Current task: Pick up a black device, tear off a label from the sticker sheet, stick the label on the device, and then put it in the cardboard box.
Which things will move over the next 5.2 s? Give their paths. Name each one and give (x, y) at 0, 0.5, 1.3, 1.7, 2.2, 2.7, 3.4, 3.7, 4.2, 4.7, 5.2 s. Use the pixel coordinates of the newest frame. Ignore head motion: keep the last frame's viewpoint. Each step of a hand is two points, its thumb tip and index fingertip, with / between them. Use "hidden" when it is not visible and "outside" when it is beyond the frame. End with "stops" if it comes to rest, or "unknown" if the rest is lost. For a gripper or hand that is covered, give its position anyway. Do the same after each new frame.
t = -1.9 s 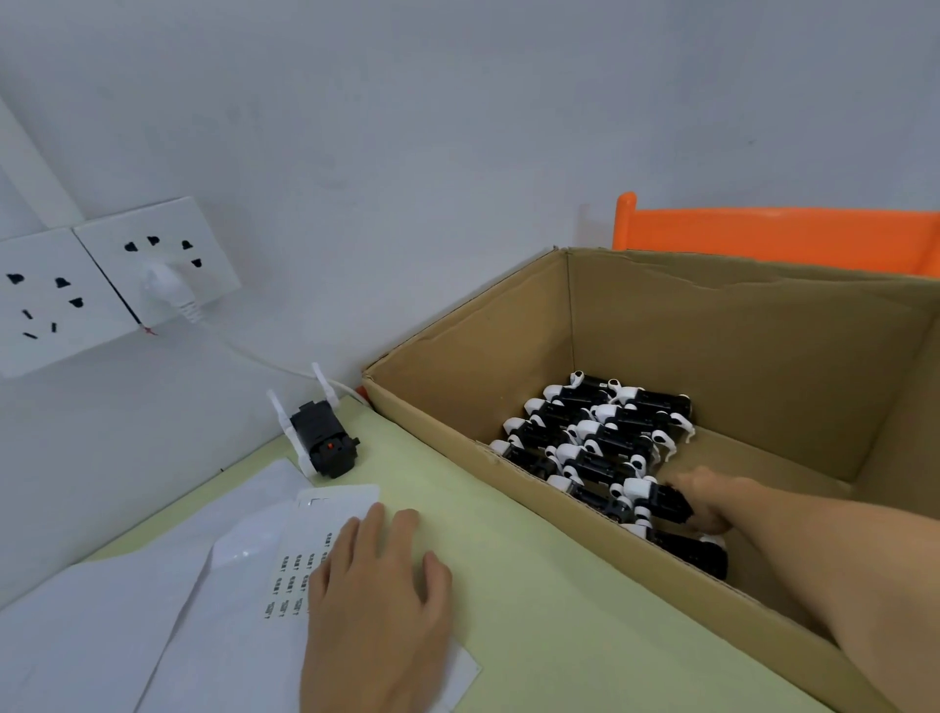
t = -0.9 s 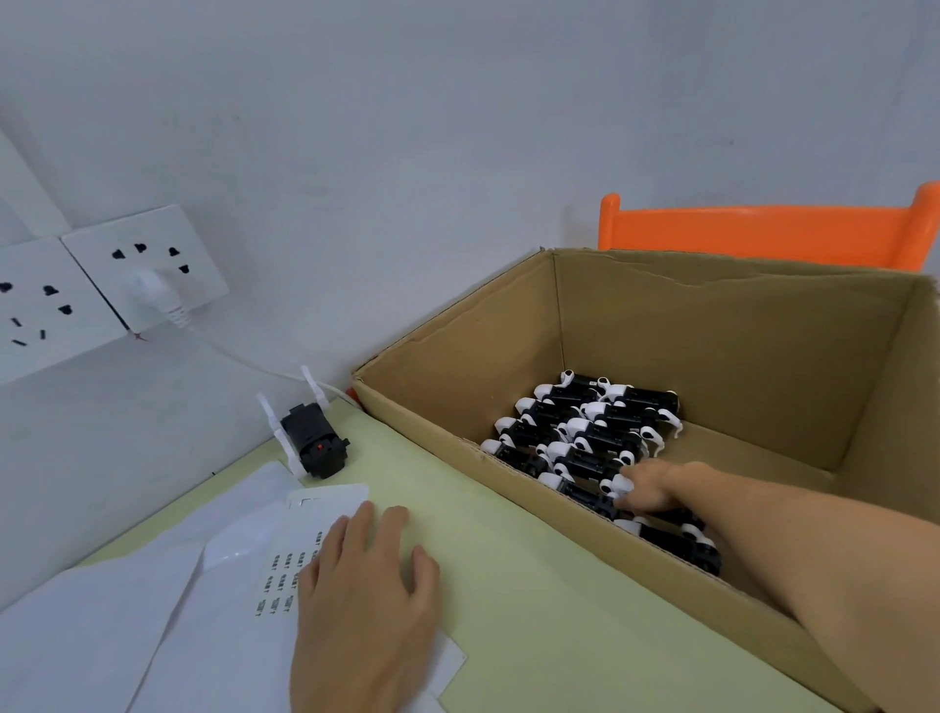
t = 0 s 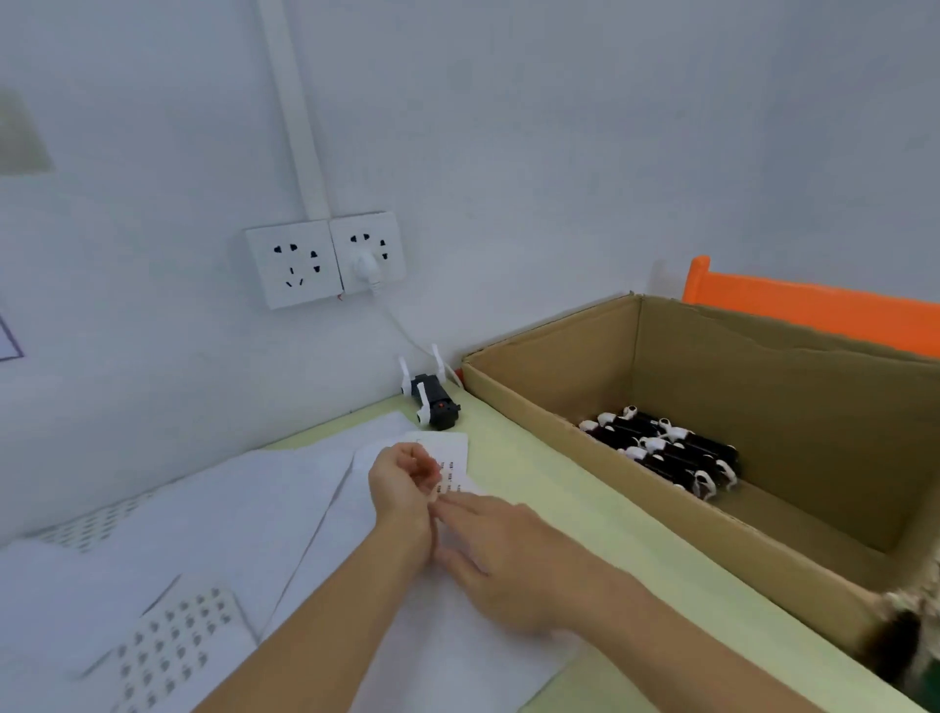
white sticker sheet: (184, 654) (184, 654) (184, 654) (184, 654) (184, 654) (184, 654) (184, 654) (184, 654) (196, 706) outside outside
left hand: (413, 466)/(428, 462) (155, 582)/(177, 555) outside outside outside outside outside outside outside/(4, 708) outside outside
right hand: (443, 541)/(431, 521) (429, 530)/(437, 537) outside outside outside outside/(83, 680) outside/(235, 588) outside/(236, 593) outside outside outside

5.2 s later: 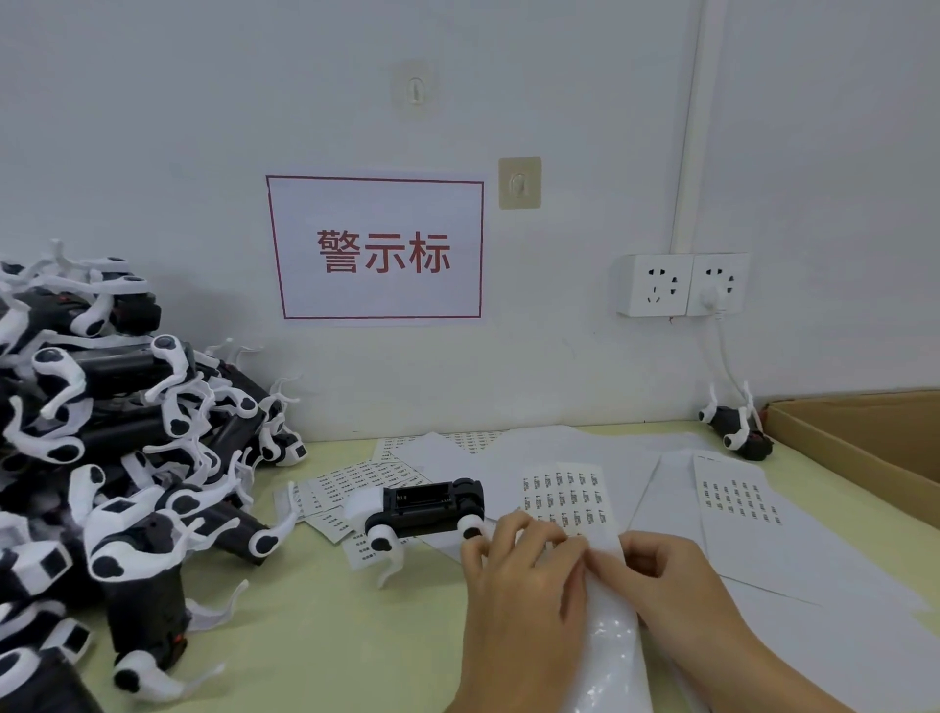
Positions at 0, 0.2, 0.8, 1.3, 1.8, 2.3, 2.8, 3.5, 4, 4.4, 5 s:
black device with white legs: (420, 509) (420, 509) (420, 509) (420, 509) (420, 509) (420, 509) (420, 509) (420, 509) (420, 509) (477, 503) (444, 499)
white sticker sheet: (595, 576) (594, 582) (593, 590) (589, 590) (588, 593) (612, 620) (598, 614) stops
small white label: hidden hidden hidden hidden hidden (542, 534) (562, 543) (582, 554) (599, 541) stops
left hand: (583, 560)/(592, 559) (582, 555)/(585, 562) (576, 569)/(575, 577) (571, 548)/(572, 558) (570, 549)/(573, 556) (540, 531)/(551, 546) (554, 549)/(564, 540) (580, 556)/(586, 545) (597, 548)/(586, 556) (501, 487)/(520, 425) (456, 517)/(455, 475)
right hand: (581, 552)/(580, 575) (583, 558)/(577, 582) (583, 557)/(595, 598) (581, 554)/(578, 594) (585, 556)/(579, 593) (613, 562)/(608, 537) (588, 555)/(578, 567) (582, 562)/(581, 570) (603, 547)/(601, 557) stops

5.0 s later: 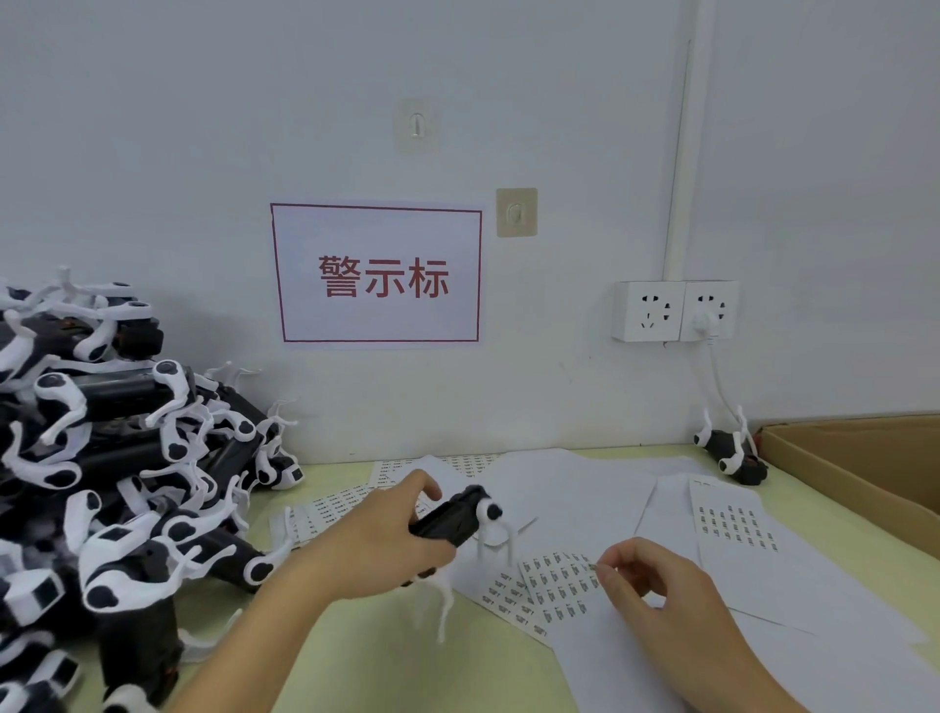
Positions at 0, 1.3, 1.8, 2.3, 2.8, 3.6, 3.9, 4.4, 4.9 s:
black device with white legs: (441, 526) (474, 565) (473, 567) (475, 569) stops
small white label: (595, 566) (496, 515) (486, 525) (487, 535) (488, 536) hidden hidden hidden hidden
left hand: (452, 545)/(452, 502) (500, 576)/(488, 492) (500, 570)/(496, 494) (503, 566)/(493, 492) (506, 561)/(497, 491) (501, 547)/(493, 490) (502, 547)/(493, 491) (504, 548)/(494, 491) (498, 553)/(500, 496)
right hand: (598, 575)/(599, 587) (495, 499)/(502, 516) (486, 504)/(487, 521) (487, 513)/(486, 530) (485, 511)/(480, 524) (484, 507)/(478, 520) (483, 510)/(476, 524) stops

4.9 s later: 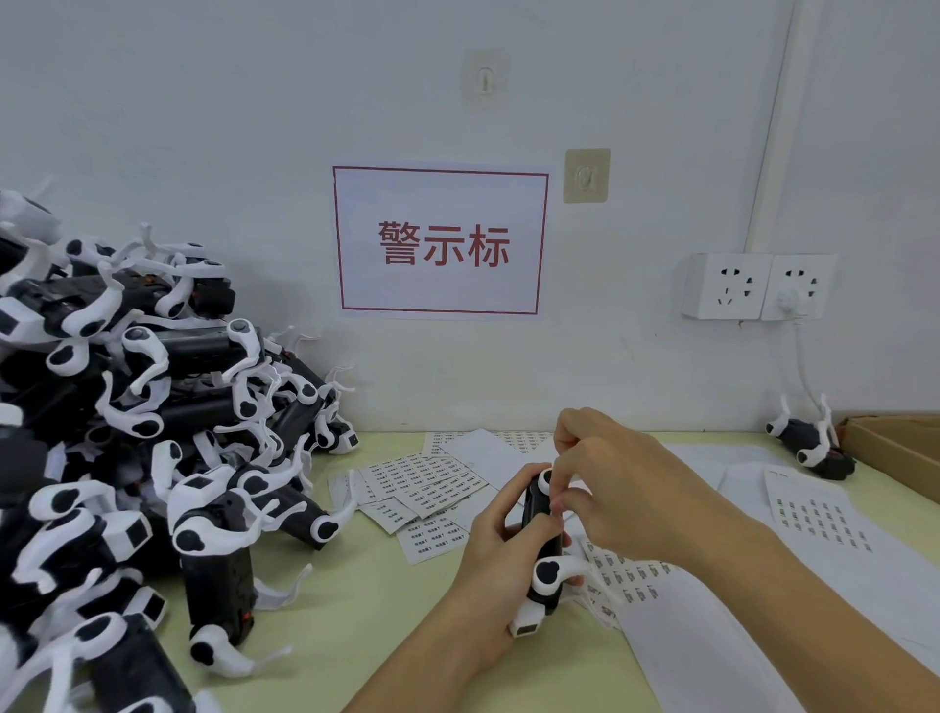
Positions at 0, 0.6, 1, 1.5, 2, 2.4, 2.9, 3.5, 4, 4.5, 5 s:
left hand: (570, 529)/(571, 471) (566, 527)/(575, 476) (566, 527)/(572, 475) (565, 531)/(575, 476) (557, 520)/(551, 459) (553, 521)/(559, 461) (557, 508)/(555, 464) (548, 512)/(556, 467) (540, 518)/(557, 470) (554, 503)/(554, 468) (544, 510)/(552, 469)
right hand: (548, 485)/(542, 498) (543, 487)/(541, 494) (541, 486)/(540, 488) (540, 479)/(546, 482) (531, 488)/(544, 450) (539, 492)/(522, 483) (550, 494)/(528, 499) (538, 497)/(530, 502) (547, 509)/(531, 505) (544, 518)/(532, 505) (539, 509)/(528, 507)

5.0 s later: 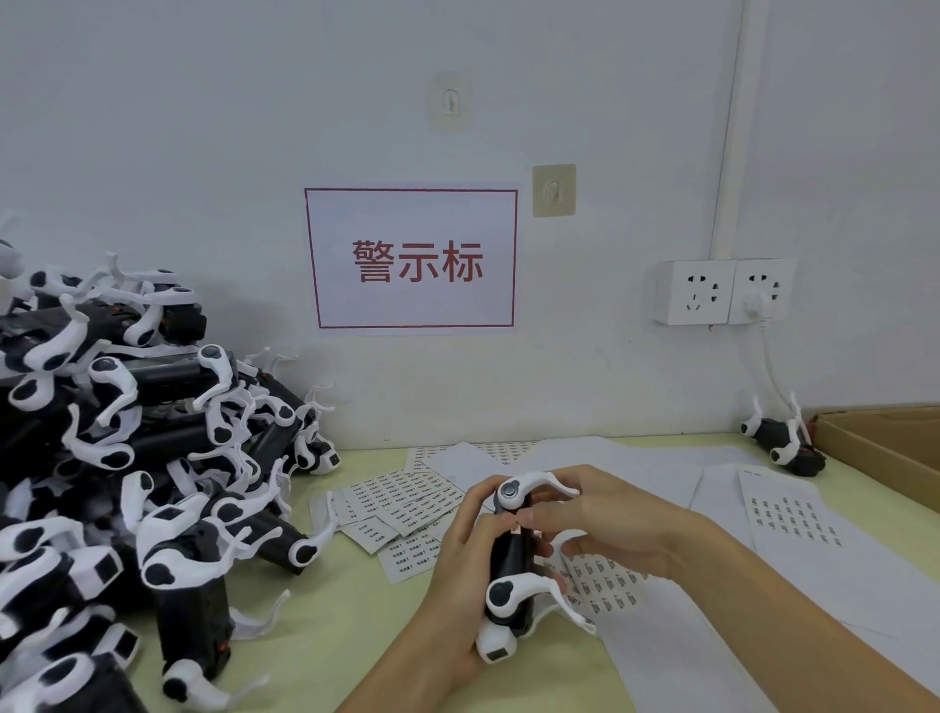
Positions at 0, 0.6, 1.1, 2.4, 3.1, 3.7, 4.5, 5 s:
black device with white legs: (510, 562) (513, 562) (522, 568) (523, 501) (745, 465) outside outside outside
small white label: hidden (522, 527) (536, 531) (535, 499) (772, 471) outside hidden hidden
left hand: (521, 522)/(527, 481) (528, 537)/(539, 483) (539, 552)/(535, 464) (471, 475)/(496, 491) (626, 516)/(653, 523) outside outside/(904, 609) outside/(930, 619)
right hand: (515, 521)/(505, 520) (533, 514)/(512, 520) (519, 480)/(518, 527) (544, 462)/(527, 506) (758, 451)/(739, 483) outside outside outside

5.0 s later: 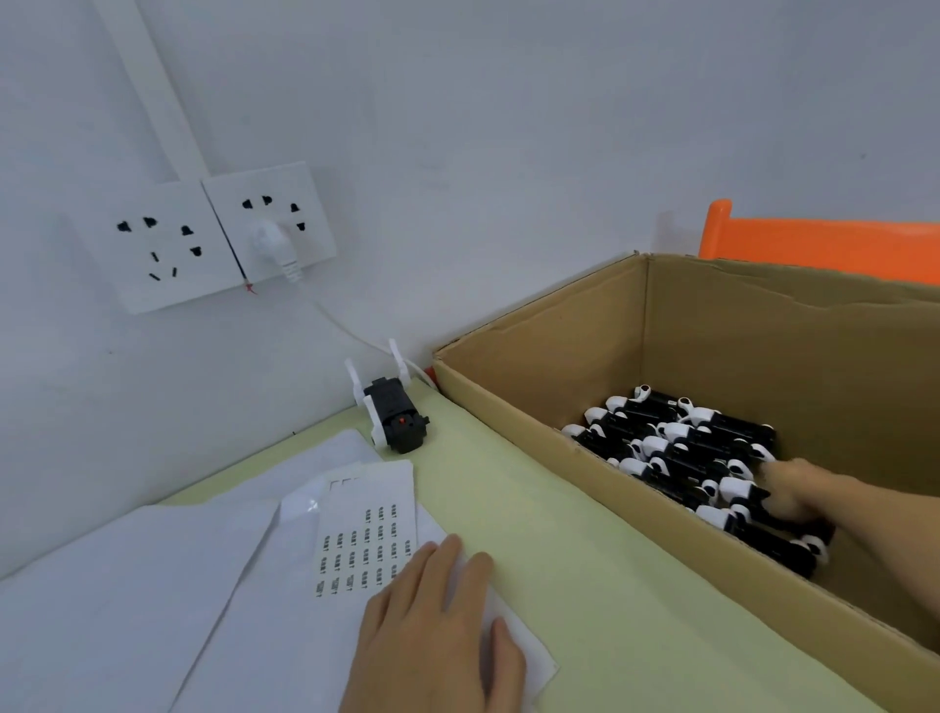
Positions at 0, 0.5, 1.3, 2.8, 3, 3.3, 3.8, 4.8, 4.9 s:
left hand: (506, 654)/(497, 627) (441, 579)/(470, 560) outside unknown
right hand: (760, 494)/(763, 475) (622, 360)/(616, 368) (364, 692)/(344, 633) unknown

